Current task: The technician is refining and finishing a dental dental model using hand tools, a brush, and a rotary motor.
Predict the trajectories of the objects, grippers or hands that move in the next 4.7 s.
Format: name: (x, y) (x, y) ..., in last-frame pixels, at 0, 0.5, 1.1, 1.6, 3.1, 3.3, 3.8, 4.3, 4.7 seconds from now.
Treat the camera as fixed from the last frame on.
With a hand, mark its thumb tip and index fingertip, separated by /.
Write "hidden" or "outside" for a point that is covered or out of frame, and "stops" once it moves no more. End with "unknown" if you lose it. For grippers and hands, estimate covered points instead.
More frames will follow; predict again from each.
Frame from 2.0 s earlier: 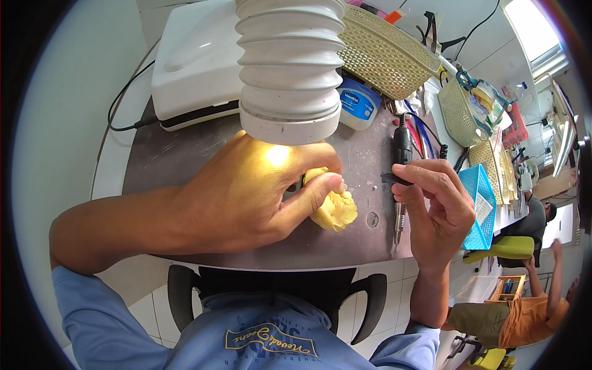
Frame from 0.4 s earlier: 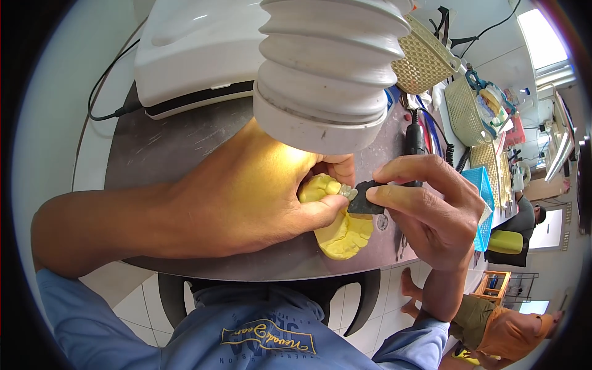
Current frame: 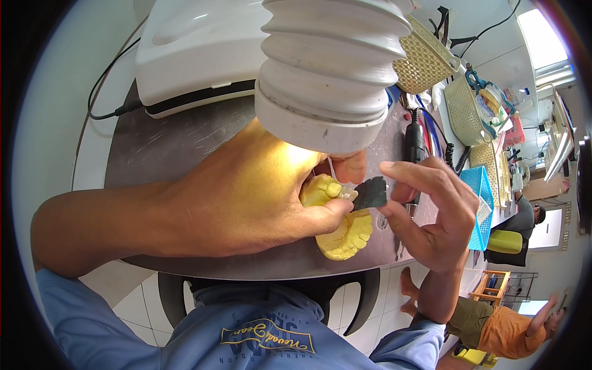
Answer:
yellow dental model: (339, 220) (337, 219) (340, 218) (339, 218) (336, 217) (343, 213) (354, 208) (354, 210) (352, 200)
small dark sandpaper piece: (370, 194) (366, 197) (365, 189) (365, 189) (368, 140) stops
small tooth-colored dental prosthesis: (348, 194) (347, 190) (347, 190) (347, 191) (342, 191) (349, 185) (355, 186) (353, 187) (356, 175)
left hand: (338, 204)/(344, 182) (333, 201)/(337, 182) (336, 201)/(338, 182) (332, 202)/(336, 183) (321, 197)/(336, 174) (333, 188)/(335, 175) (349, 202)/(350, 167) (353, 210)/(347, 171) (337, 202)/(345, 155)
right hand: (377, 204)/(388, 160) (368, 200)/(364, 183) (369, 195)/(367, 186) (370, 196)/(367, 188) (408, 184)/(422, 185) (367, 183)/(370, 166) (362, 180)/(360, 175) (357, 192)/(355, 176) (366, 202)/(369, 185)

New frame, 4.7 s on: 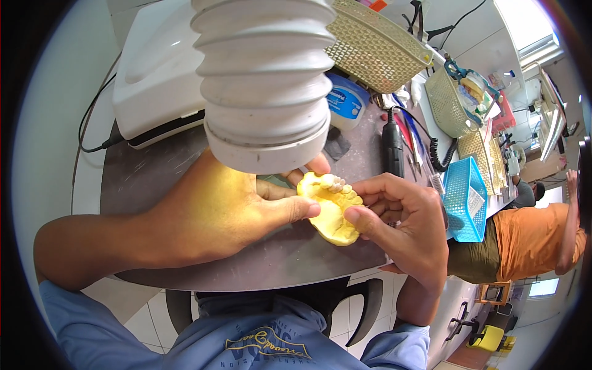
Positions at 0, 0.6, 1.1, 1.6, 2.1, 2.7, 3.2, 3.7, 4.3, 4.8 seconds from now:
yellow dental model: (331, 208) (325, 188) (334, 194) (351, 195) (352, 208) stops
small tooth-colored dental prosthesis: (333, 183) (333, 192) (332, 200) (342, 202) (338, 210) (342, 211) (343, 210) (343, 207) (340, 209) (341, 203)
left hand: (314, 212)/(319, 165) (331, 223)/(332, 165) (321, 212)/(339, 159) (327, 210)/(331, 179) (328, 217)/(335, 179) (327, 216)/(329, 188) (326, 217)/(326, 196) (330, 218)/(324, 201) (333, 223)/(335, 194) (332, 211)/(342, 192)
right hand: (346, 209)/(349, 191) (346, 201)/(363, 180) (324, 229)/(348, 158) (311, 229)/(365, 149) (300, 237)/(370, 160) (290, 253)/(380, 163) (291, 250)/(382, 161) (293, 251)/(381, 161) (298, 245)/(369, 167) (309, 245)/(370, 168)

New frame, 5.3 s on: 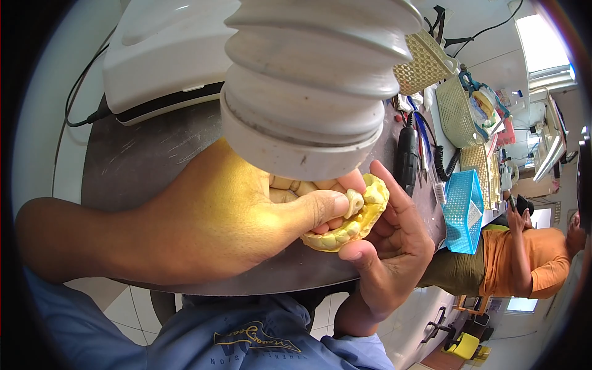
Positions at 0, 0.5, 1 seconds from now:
small tooth-colored dental prosthesis: (353, 203) (351, 205) (348, 215)
left hand: (345, 204)/(348, 187) (351, 211)/(342, 192) (340, 243)/(349, 211)
right hand: (330, 254)/(381, 164) (317, 254)/(386, 167) (333, 237)/(388, 182)

